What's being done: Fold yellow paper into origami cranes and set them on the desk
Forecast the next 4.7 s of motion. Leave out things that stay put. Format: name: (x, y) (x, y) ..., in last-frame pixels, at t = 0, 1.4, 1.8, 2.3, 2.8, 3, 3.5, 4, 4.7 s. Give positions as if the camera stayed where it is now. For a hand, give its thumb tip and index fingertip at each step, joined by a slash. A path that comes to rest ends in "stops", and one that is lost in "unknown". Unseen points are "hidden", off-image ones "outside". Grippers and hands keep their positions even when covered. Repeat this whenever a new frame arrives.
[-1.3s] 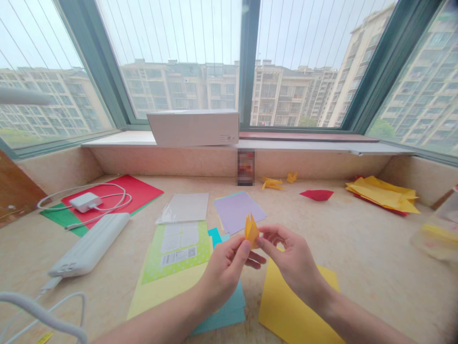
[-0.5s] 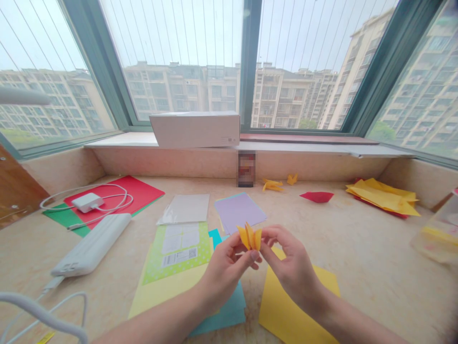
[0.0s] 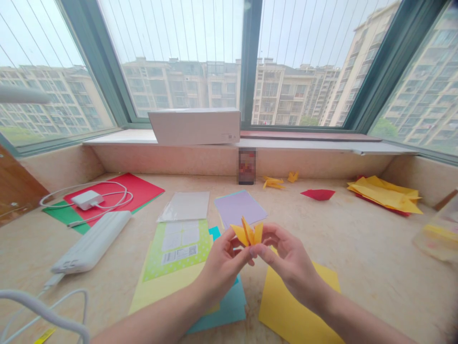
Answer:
yellow origami crane: (248, 234) (253, 231) (252, 230) (252, 236) (254, 240) (256, 240) (249, 228) (254, 228) (255, 236)
left hand: (260, 248)/(257, 237) (250, 235)/(255, 241) (253, 239)/(255, 243) (256, 241)/(252, 247) (258, 246)/(250, 255) (262, 251)/(257, 250) (253, 237)/(242, 221) (254, 241)/(249, 228) (252, 242)/(251, 241)
right hand: (256, 248)/(253, 236) (260, 241)/(252, 234) (258, 240)/(249, 232) (255, 242)/(247, 243) (257, 240)/(256, 248) (259, 237)/(256, 243) (253, 245)/(254, 235) (258, 239)/(259, 235) (263, 243)/(260, 244)

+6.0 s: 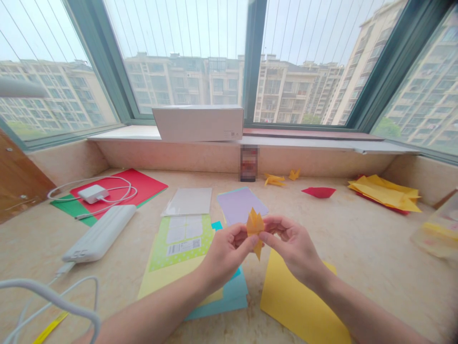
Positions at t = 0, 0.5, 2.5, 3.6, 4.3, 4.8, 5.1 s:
yellow origami crane: (255, 228) (256, 233) (241, 221) (239, 217) (255, 222) (266, 221) (270, 221)
black smartphone: (248, 163) (248, 163) hidden (269, 164) (392, 241) (386, 243) (384, 246)
left hand: (262, 239)/(263, 237) (265, 242)/(269, 244) (246, 223)/(248, 233) (246, 221)/(246, 230) (263, 230)/(257, 237) (271, 227)/(264, 238) (275, 226)/(269, 239)
right hand: (261, 234)/(261, 224) (261, 238)/(253, 230) unknown

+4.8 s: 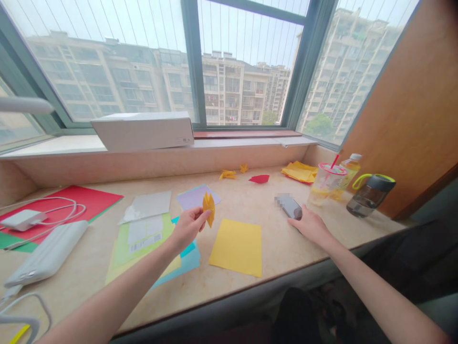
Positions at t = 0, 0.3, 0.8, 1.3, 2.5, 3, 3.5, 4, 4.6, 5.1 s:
yellow origami crane: (209, 208) (212, 208) (212, 207) (198, 200) (207, 210) (205, 213) (205, 213) (208, 212) (212, 208) (211, 205)
black smartphone: (289, 206) (289, 208) (294, 217) stops
left hand: (212, 211)/(210, 221) (214, 210)/(213, 221) (213, 211)/(213, 212) (202, 205)/(203, 204) (205, 214)/(205, 208) (204, 214)/(207, 215) (207, 215)/(199, 209) (210, 216)/(209, 222) (215, 220)/(214, 223) (211, 217)/(212, 227)
right hand: (291, 219)/(298, 211) (290, 219)/(298, 214) (240, 214)/(239, 204) (206, 210)/(196, 200) (211, 211)/(212, 209) (211, 214)/(210, 216) (209, 216)/(212, 205) (208, 215)/(207, 212) (214, 207)/(215, 207) (213, 205)/(212, 206)

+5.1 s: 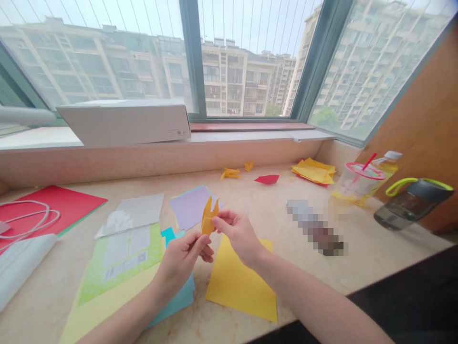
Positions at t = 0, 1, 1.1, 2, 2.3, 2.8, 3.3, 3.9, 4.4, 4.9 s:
yellow origami crane: (209, 219) (216, 220) (216, 220) (202, 224) (204, 230) (202, 237) (203, 238) (200, 246) (201, 235) (204, 239)
left hand: (209, 235)/(210, 248) (213, 243)/(215, 249) (211, 241)/(215, 250) (201, 230)/(204, 245) (204, 237)/(210, 239) (208, 241)/(216, 244) (208, 243)/(215, 250) (204, 242)/(202, 258) (207, 238)/(211, 240) (204, 233)/(213, 247)
right hand: (212, 220)/(210, 220) (212, 223)/(209, 234) (212, 223)/(208, 233) (211, 225)/(205, 221) (213, 228)/(212, 220) (211, 233)/(210, 232) (214, 233)/(212, 232) (214, 240)/(209, 240) (212, 234)/(209, 228) (210, 235)/(211, 233)

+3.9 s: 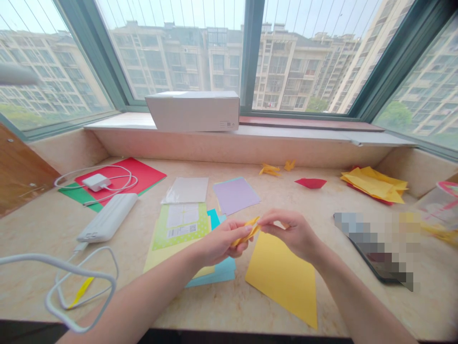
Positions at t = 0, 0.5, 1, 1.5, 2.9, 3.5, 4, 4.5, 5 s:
yellow origami crane: (248, 230) (248, 220) (251, 224) (246, 219) (248, 225) (244, 219) (245, 222) (244, 225) (246, 234)
left hand: (254, 228)/(249, 241) (257, 225)/(256, 227) (253, 219)/(257, 234) (250, 220)/(254, 224) (242, 229)/(255, 219) (250, 223)/(251, 236) (253, 223)/(252, 227) (257, 233)/(250, 237) (255, 244)/(247, 252)
right hand: (262, 228)/(257, 227) (260, 222)/(256, 216) (259, 223)/(258, 221) (256, 220)/(254, 220) (257, 223)/(255, 225) (258, 220)/(253, 222) (257, 219)/(253, 218) (257, 225)/(252, 226) (259, 238)/(258, 245)

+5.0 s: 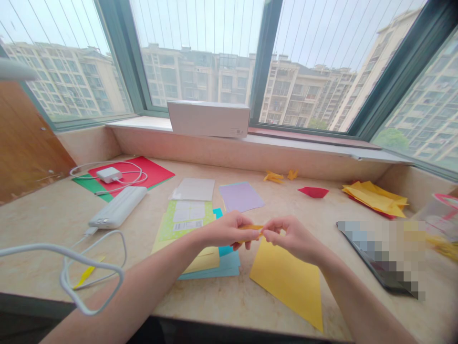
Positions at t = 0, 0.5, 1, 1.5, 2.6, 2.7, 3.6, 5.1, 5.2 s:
yellow origami crane: (253, 228) (252, 223) (254, 223) (254, 214) (254, 215) stops
left hand: (263, 236)/(253, 246) (265, 229)/(257, 239) (263, 219)/(263, 234) (264, 216)/(266, 227) (264, 221)/(265, 229) (263, 221)/(264, 229) (265, 221)/(263, 231) stops
right hand: (265, 233)/(264, 241) (263, 227)/(259, 230) (266, 219)/(260, 221) (265, 214)/(262, 215) (266, 216)/(261, 219) (266, 216)/(260, 219) (265, 219)/(263, 221) stops

